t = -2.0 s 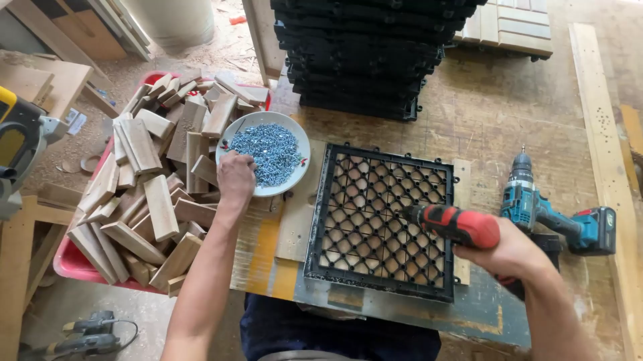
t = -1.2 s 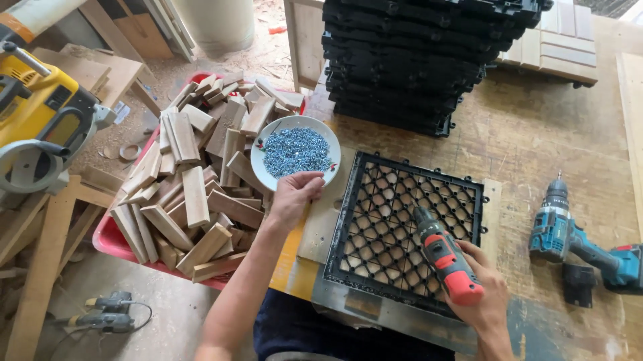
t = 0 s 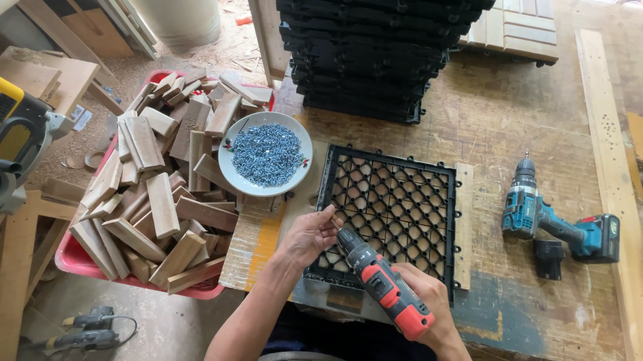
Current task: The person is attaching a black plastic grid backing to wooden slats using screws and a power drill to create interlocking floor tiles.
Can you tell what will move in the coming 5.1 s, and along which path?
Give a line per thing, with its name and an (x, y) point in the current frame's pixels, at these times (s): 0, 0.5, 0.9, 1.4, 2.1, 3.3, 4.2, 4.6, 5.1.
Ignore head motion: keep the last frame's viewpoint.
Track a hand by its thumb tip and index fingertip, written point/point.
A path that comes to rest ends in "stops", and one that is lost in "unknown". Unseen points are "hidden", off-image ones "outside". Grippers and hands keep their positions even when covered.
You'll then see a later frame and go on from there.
red and black cordless drill: (387, 289) (379, 281) (408, 267) (407, 262) (428, 190) (371, 170) (371, 177) (436, 192) (416, 240)
small silver screw: (333, 217) (342, 204) (346, 196) (344, 203) hidden hidden hidden hidden hidden
left hand: (334, 207)/(332, 213) (338, 195)/(340, 200) (343, 192)/(351, 195) (343, 198)/(350, 202) (360, 197)/(365, 167) (347, 243)/(350, 182) (345, 244)/(349, 181) (344, 241)/(346, 178) (262, 163)/(264, 165)
right hand: (395, 291)/(385, 280) (393, 278)/(387, 253) (401, 282)/(405, 256) (405, 279)/(408, 268) (425, 219)/(435, 206) (388, 193)/(386, 181) (394, 196)/(390, 186) (436, 223)/(436, 209) (437, 261)/(432, 234)

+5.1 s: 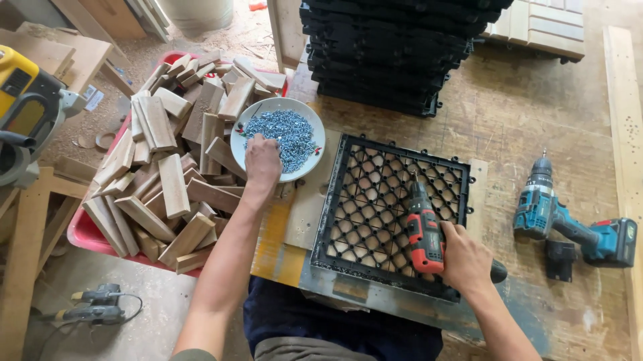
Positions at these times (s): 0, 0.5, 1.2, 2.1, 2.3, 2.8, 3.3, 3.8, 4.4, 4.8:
red and black cordless drill: (425, 233) (444, 228) (377, 220) (401, 162) (396, 158) (375, 159) (369, 158) (470, 199) (476, 297) (441, 274)
small silver screw: hidden (281, 137) (308, 170) hidden hidden hidden hidden hidden hidden hidden
left hand: (274, 150)/(276, 151) (279, 138)/(282, 135) (304, 166)/(310, 170) (342, 211)/(340, 174) (344, 211)/(339, 176) (345, 212)/(340, 179) (345, 212)/(338, 179) (326, 169)/(324, 159) (280, 136)/(274, 139) (381, 194)/(384, 195)
right hand: (445, 254)/(442, 227) (425, 251)/(422, 230) (356, 246)/(354, 223) (404, 192)/(405, 188) (403, 188)/(410, 185) (398, 181)/(398, 179) (384, 176)/(385, 176) (439, 232)/(447, 213) (447, 307)/(441, 288) (415, 283)/(413, 272)

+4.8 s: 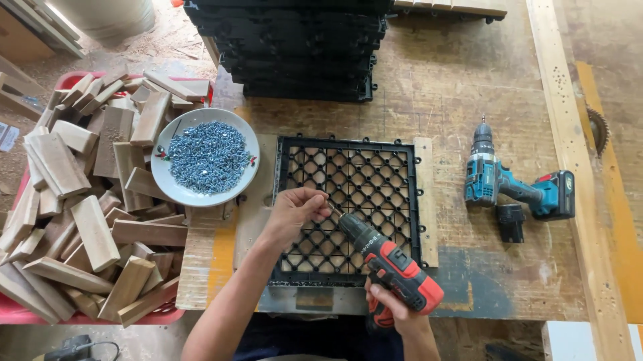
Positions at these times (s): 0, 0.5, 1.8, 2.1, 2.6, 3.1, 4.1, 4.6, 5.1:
red and black cordless drill: (396, 269) (393, 268) (398, 268) (442, 239) (446, 172) (415, 131) (394, 134) (411, 149) (401, 269)
small silver screw: (330, 205) (327, 207) (348, 200) (368, 179) (363, 162) hidden hidden hidden hidden
left hand: (323, 198)/(327, 198) (325, 201)/(328, 203) (349, 191)/(349, 197) (352, 191)/(333, 161) (356, 201)/(350, 169) (357, 199)/(351, 168) (357, 198)/(348, 171) (359, 200)/(349, 171) (190, 168)/(200, 165)
right hand: (372, 284)/(369, 273) (372, 285)/(369, 279) (389, 283)/(390, 279) (423, 264)/(419, 243) (458, 199)/(464, 193) (435, 157)/(435, 150) (408, 156)/(412, 156) (428, 183)/(422, 161) (393, 296)/(394, 285)

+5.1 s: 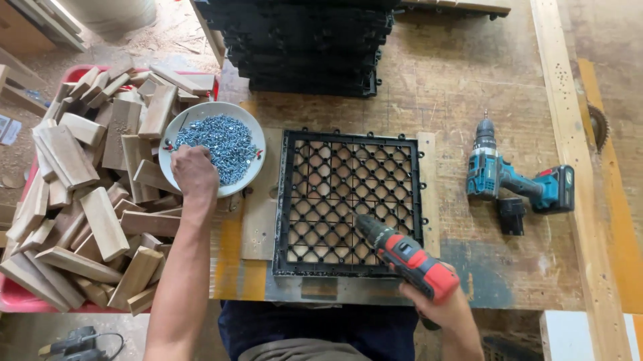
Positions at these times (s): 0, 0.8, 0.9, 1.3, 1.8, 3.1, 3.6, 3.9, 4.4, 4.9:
red and black cordless drill: (410, 261) (396, 265) (398, 261) (400, 260) (401, 260) (451, 182) (458, 176) (455, 184) (434, 168) (426, 163)
small silver screw: hidden (327, 208) (330, 205) (333, 207) (336, 207) (363, 178) (374, 186) (371, 192) hidden hidden
left hand: (201, 161)/(210, 158) (323, 205)/(321, 201) (328, 204)/(325, 201) (327, 202)/(323, 199) (334, 199)/(331, 186) (368, 183)/(370, 187) (370, 204)/(361, 176) (372, 192)/(376, 185) (386, 186)/(382, 186) (387, 195)/(379, 194)
right hand: (402, 286)/(403, 276) (382, 283)/(381, 273) (382, 279)/(381, 275) (387, 279)/(382, 272) (394, 279)/(388, 271) (450, 219)/(452, 206) (460, 218)/(458, 208) (461, 222)/(447, 206) (442, 200)/(447, 191) (442, 195)/(444, 184)

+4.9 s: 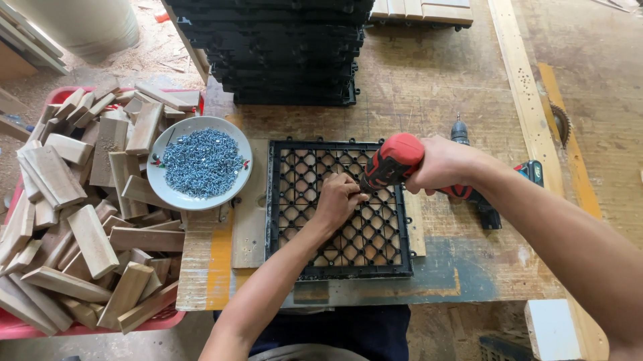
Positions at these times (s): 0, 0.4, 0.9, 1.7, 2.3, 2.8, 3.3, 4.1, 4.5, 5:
red and black cordless drill: (395, 162) (393, 166) (392, 166) (415, 196) (438, 217) (432, 226) (430, 234) (390, 250) (397, 253) (439, 258)
small silver screw: hidden hidden hidden hidden hidden hidden hidden (317, 204) (325, 209) (364, 242)
left hand: (367, 198)/(359, 197) (363, 209)/(356, 163) (360, 220)/(347, 165) (202, 171)/(200, 171) (193, 171)/(193, 172) (201, 172)/(199, 172) (195, 171)/(198, 171) (310, 202)/(313, 197) (320, 207)/(321, 200) (358, 273)/(362, 206)
right hand: (411, 191)/(413, 181) (410, 191)/(407, 181) (413, 189)/(412, 183) (411, 228)/(416, 212) (413, 237)/(422, 225) (414, 250)/(423, 237) (406, 254)/(416, 245) (374, 275)/(378, 269) (390, 278)/(388, 265) (454, 288)/(461, 281)

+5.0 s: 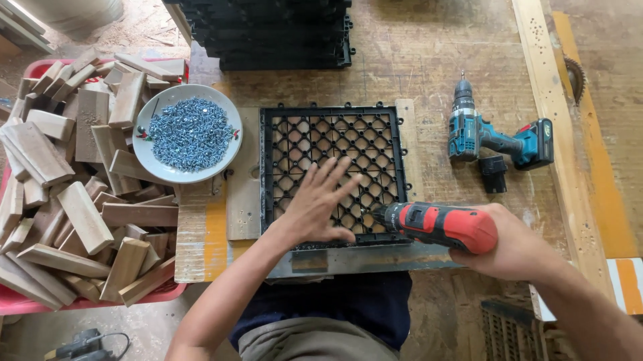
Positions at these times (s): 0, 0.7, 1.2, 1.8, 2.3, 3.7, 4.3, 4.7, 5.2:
red and black cordless drill: (440, 226) (419, 225) (413, 229) (428, 170) (382, 178) (367, 153) (321, 129) (308, 120) (304, 123)
left hand: (357, 244)/(361, 175) (361, 257)/(371, 193) (361, 256)/(371, 193) (336, 177)/(333, 153) (307, 138)/(311, 129) (348, 181)/(335, 182) (352, 143)/(351, 145) (341, 132)/(343, 140) (341, 134)/(340, 142)
right hand: (455, 255)/(463, 248) (444, 247)/(440, 239) (447, 246)/(426, 234) (400, 203)/(399, 177) (376, 189)/(362, 176) (369, 210)/(399, 182) (341, 187)/(351, 162) (329, 184)/(336, 177) (334, 184)/(337, 187)

